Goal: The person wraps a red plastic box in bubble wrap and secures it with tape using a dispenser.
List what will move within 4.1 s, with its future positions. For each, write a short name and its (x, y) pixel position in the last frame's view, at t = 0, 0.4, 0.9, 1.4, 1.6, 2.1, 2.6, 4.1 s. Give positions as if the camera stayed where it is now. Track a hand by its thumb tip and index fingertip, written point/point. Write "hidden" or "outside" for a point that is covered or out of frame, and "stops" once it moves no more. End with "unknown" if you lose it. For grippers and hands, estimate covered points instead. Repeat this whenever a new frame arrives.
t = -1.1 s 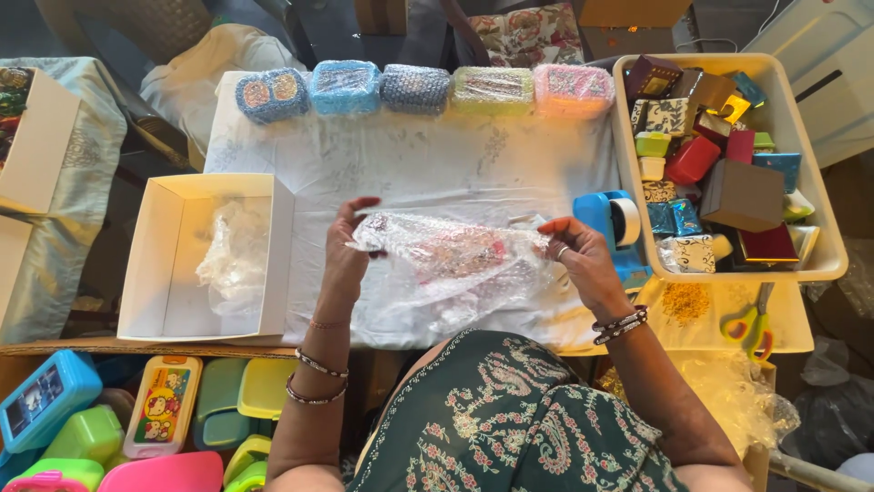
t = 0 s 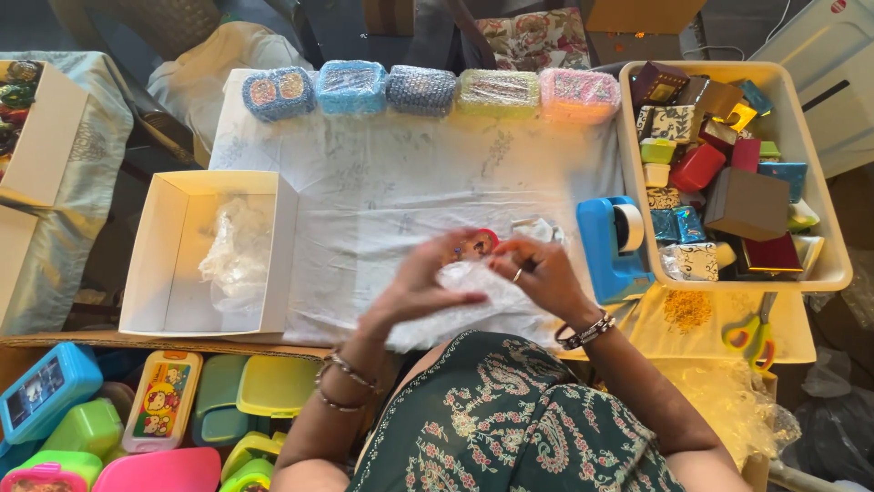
clear bubble wrap sheet: (464, 294) (441, 291) (448, 284) (438, 290) (446, 291) (447, 286) (413, 268) (452, 227)
left hand: (474, 289)/(471, 240) (452, 238)/(457, 245) (426, 239)/(436, 252) (474, 272)/(470, 264) (478, 271)/(477, 256) (462, 257)/(459, 260) (386, 228)/(392, 239) (468, 270)/(448, 269)
right hand: (501, 258)/(503, 249) (489, 286)/(502, 269) (509, 256)/(505, 237) (498, 263)/(495, 249) (507, 257)/(504, 250) (491, 279)/(493, 241) (526, 257)/(520, 250) (495, 277)/(510, 276)

